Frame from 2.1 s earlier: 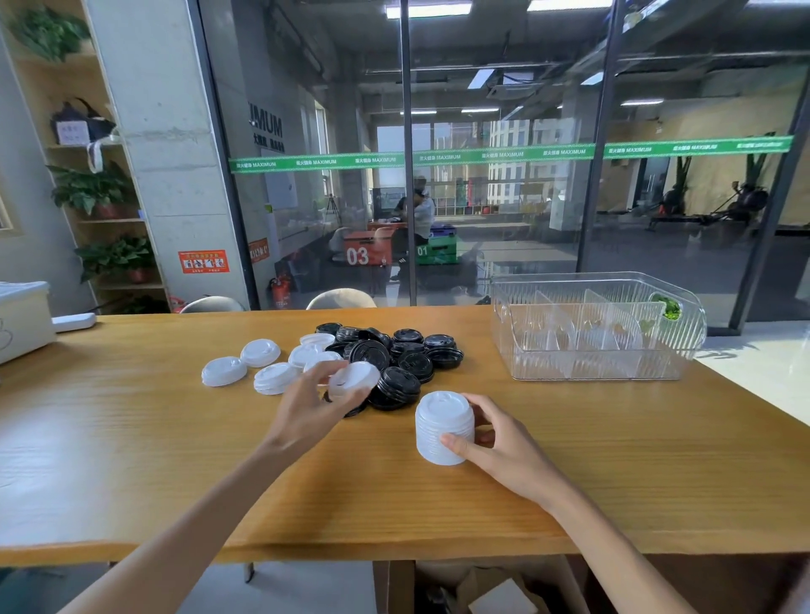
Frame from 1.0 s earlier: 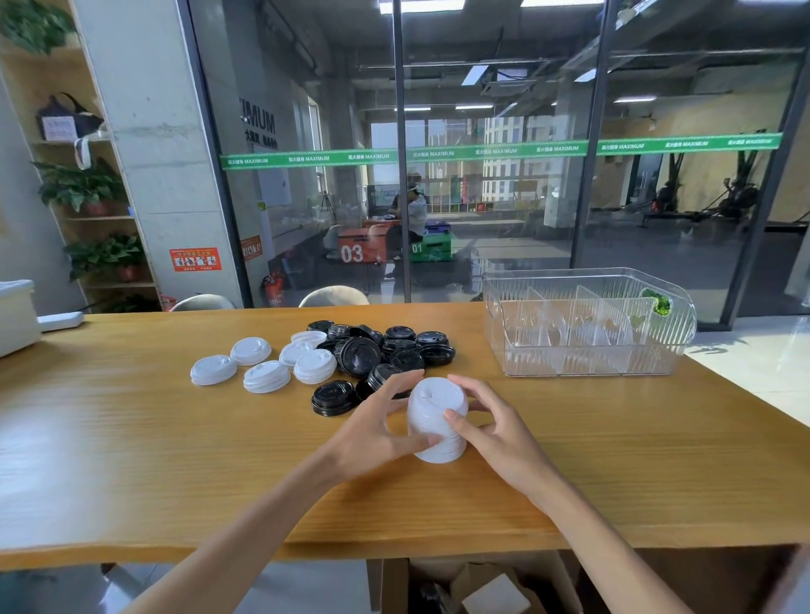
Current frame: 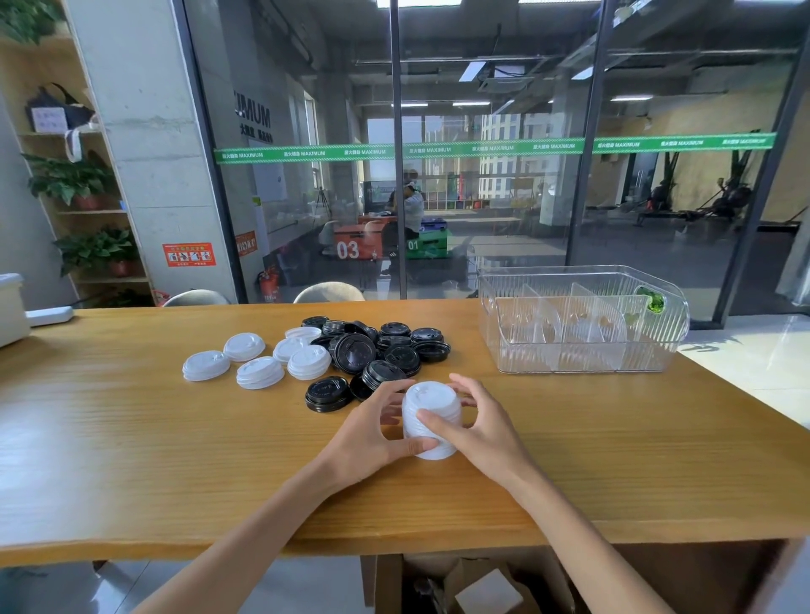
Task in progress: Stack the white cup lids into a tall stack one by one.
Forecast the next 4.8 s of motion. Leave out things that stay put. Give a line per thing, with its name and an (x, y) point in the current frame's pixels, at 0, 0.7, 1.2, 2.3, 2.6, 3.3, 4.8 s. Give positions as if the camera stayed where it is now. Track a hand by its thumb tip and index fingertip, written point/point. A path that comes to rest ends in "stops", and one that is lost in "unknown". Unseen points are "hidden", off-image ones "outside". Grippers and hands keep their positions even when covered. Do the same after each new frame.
white cup lid: (309, 357) (309, 357) (309, 357) (309, 357) (309, 357) (306, 357) (428, 391)
left hand: (439, 444)/(419, 381) (440, 445)/(420, 366) (427, 433)/(426, 375) (421, 404)/(434, 387) (404, 391)/(409, 375) (320, 370)/(287, 345) (468, 397)/(404, 390)
right hand: (420, 415)/(444, 377) (411, 414)/(457, 400) (439, 398)/(457, 400) (442, 400)/(439, 385) (431, 409)/(440, 379) (421, 431)/(438, 391) (418, 429)/(437, 394)

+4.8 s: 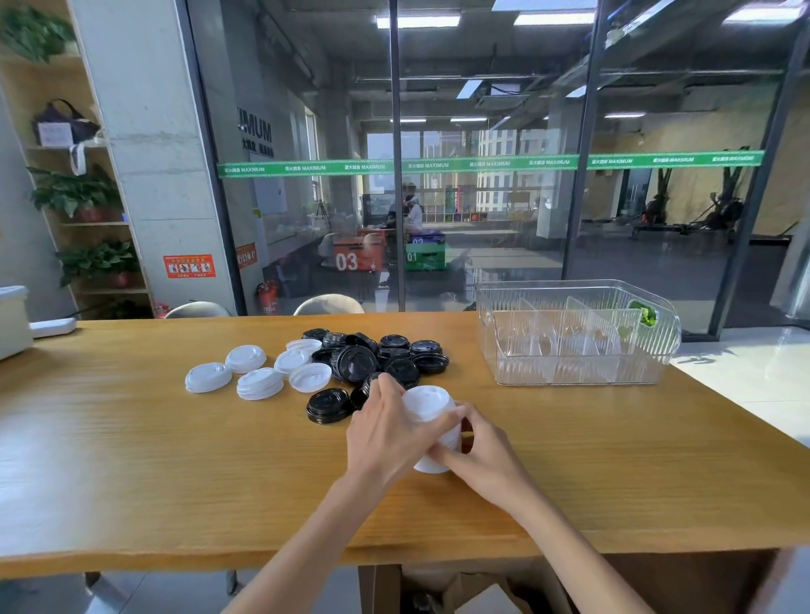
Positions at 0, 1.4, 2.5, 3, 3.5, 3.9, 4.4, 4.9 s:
white cup lid: (310, 377) (310, 377) (310, 377) (310, 377) (310, 377) (310, 377) (316, 372) (314, 349)
left hand: (466, 409)/(404, 402) (439, 442)/(425, 397) (432, 418)/(428, 399) (446, 457)/(428, 403) (439, 455)/(424, 395) (313, 385)/(305, 381) (304, 387)/(305, 382) (305, 359)/(304, 358)
right hand: (418, 441)/(436, 406) (441, 419)/(442, 394) (449, 416)/(440, 391) (432, 427)/(441, 397) stops

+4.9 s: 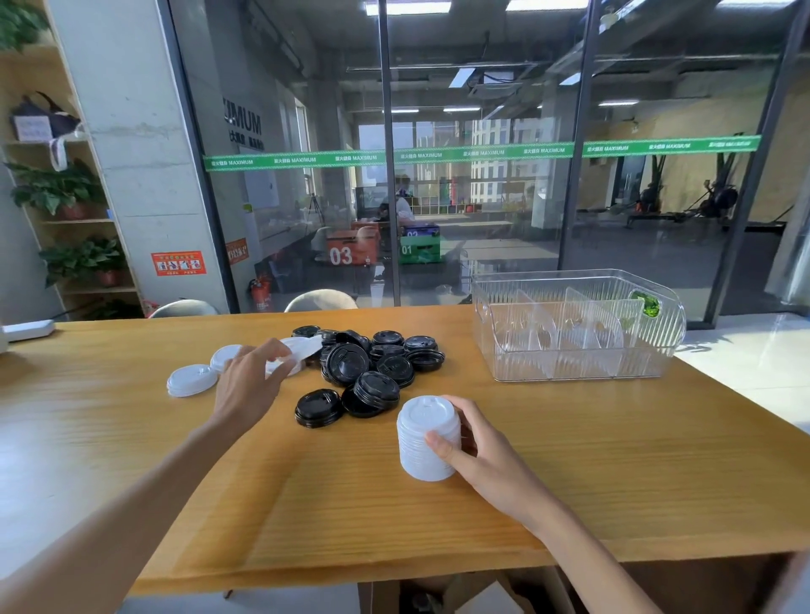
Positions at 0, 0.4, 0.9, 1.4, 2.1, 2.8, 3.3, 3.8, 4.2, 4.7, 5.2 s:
white cup lid: (299, 349) (324, 356) (356, 375) (403, 391) (421, 411) stops
left hand: (292, 359)/(290, 358) (310, 349)/(312, 350) (337, 356)/(342, 345) (386, 389)/(389, 372) (428, 412)/(413, 397) (442, 458)/(417, 391) (445, 457)/(418, 395) (440, 459)/(416, 396) (407, 409)/(417, 401) (414, 416)/(417, 392) (431, 442)/(420, 405)
right hand: (430, 434)/(436, 401) (428, 434)/(436, 398) (426, 434)/(434, 401) (426, 435)/(435, 401) (425, 433)/(447, 378) (438, 431)/(430, 407) (428, 434)/(437, 398) (432, 428)/(432, 395) (434, 431)/(431, 395) (436, 415)/(427, 398) (436, 419)/(428, 396)

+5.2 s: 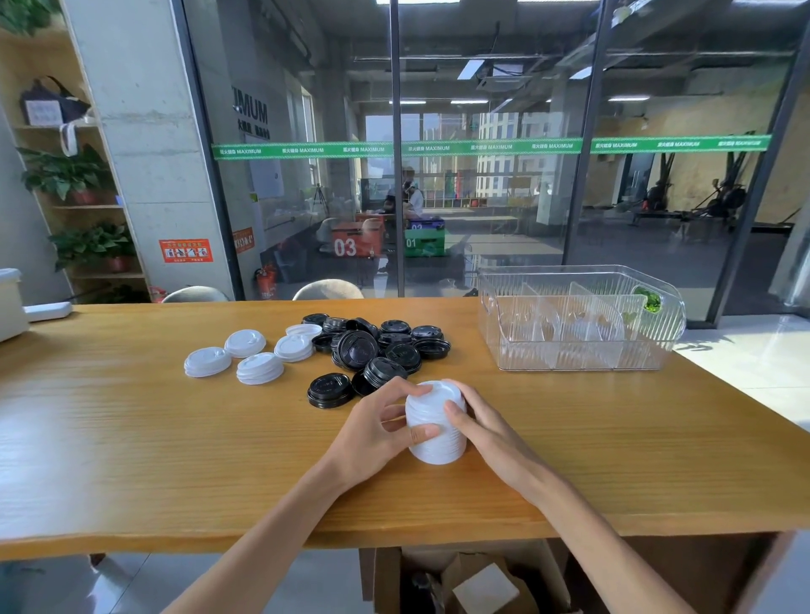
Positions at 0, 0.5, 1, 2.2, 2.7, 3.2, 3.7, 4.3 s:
white cup lid: (259, 366) (259, 366) (259, 366) (260, 362) (258, 358) (344, 343) (420, 378) (435, 393)
left hand: (440, 422)/(429, 388) (446, 430)/(430, 391) (436, 411)/(429, 384) (284, 366)/(241, 351) (276, 359)/(241, 353) (354, 354)/(333, 328) (427, 396)/(405, 349) (443, 414)/(426, 377)
right hand: (445, 401)/(436, 380) (451, 399)/(437, 392) (451, 397)/(436, 390) (428, 438)/(440, 387) stops

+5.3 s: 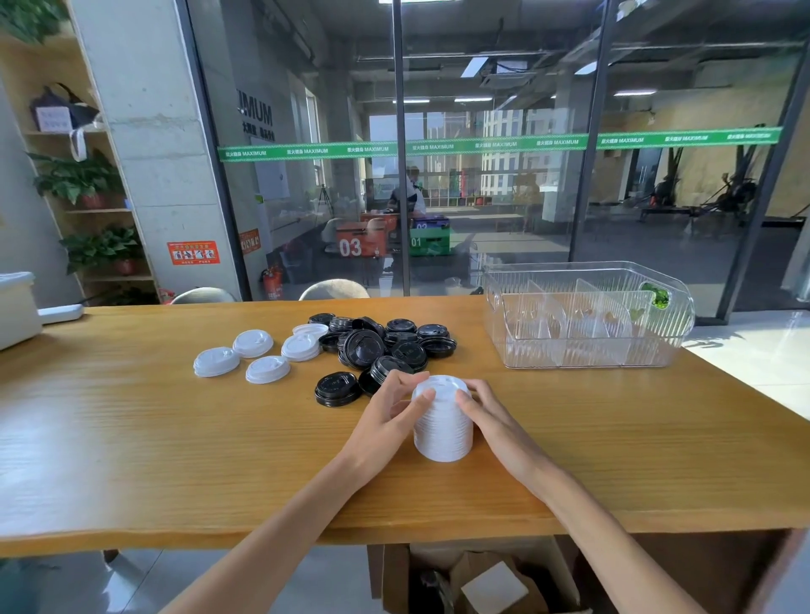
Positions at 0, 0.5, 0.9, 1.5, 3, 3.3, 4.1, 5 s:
white cup lid: (267, 368) (267, 368) (267, 368) (267, 368) (270, 366) (265, 365) (252, 365) (366, 343)
left hand: (427, 387)/(428, 383) (430, 388)/(428, 384) (432, 386)/(438, 368) (433, 389)/(440, 373) (291, 370)/(246, 349) (293, 369)/(253, 355) (280, 363)/(252, 354) (371, 353)/(355, 316)
right hand: (457, 391)/(447, 392) (456, 389)/(445, 394) (459, 385)/(444, 368) (460, 387)/(444, 372) (434, 431)/(444, 384) stops

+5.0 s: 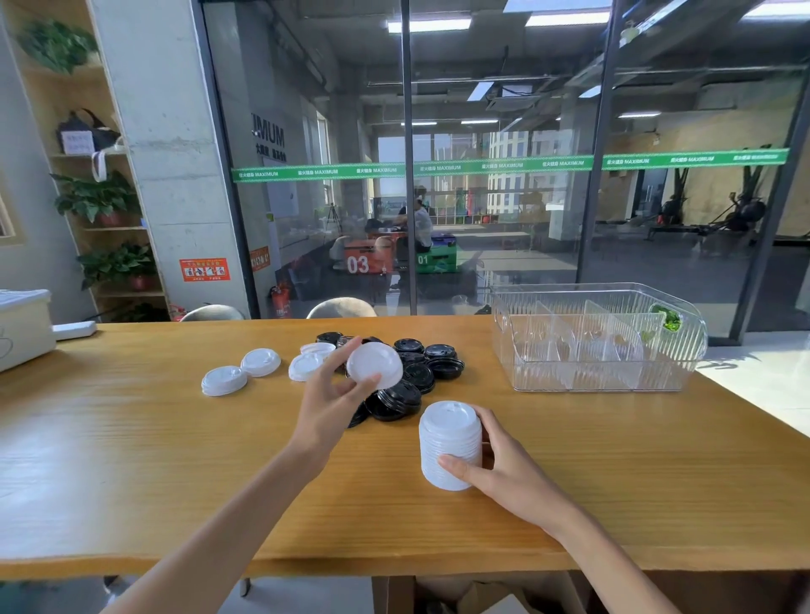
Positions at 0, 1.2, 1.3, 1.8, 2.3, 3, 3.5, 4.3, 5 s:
white cup lid: (375, 366) (439, 414) stops
left hand: (379, 375)/(363, 337) (456, 432)/(429, 398) (456, 431)/(424, 400) (438, 421)/(438, 390) (448, 429)/(438, 396) (424, 410)/(434, 396) (427, 411)/(435, 397) (425, 413)/(437, 403) (366, 378)/(379, 378)
right hand: (439, 456)/(452, 406) (428, 457)/(447, 410) (428, 458)/(445, 408) (426, 457)/(444, 409) (430, 458)/(444, 412) (456, 421)/(451, 398) (454, 418)/(453, 412) (454, 417)/(452, 400) (431, 459)/(445, 407)

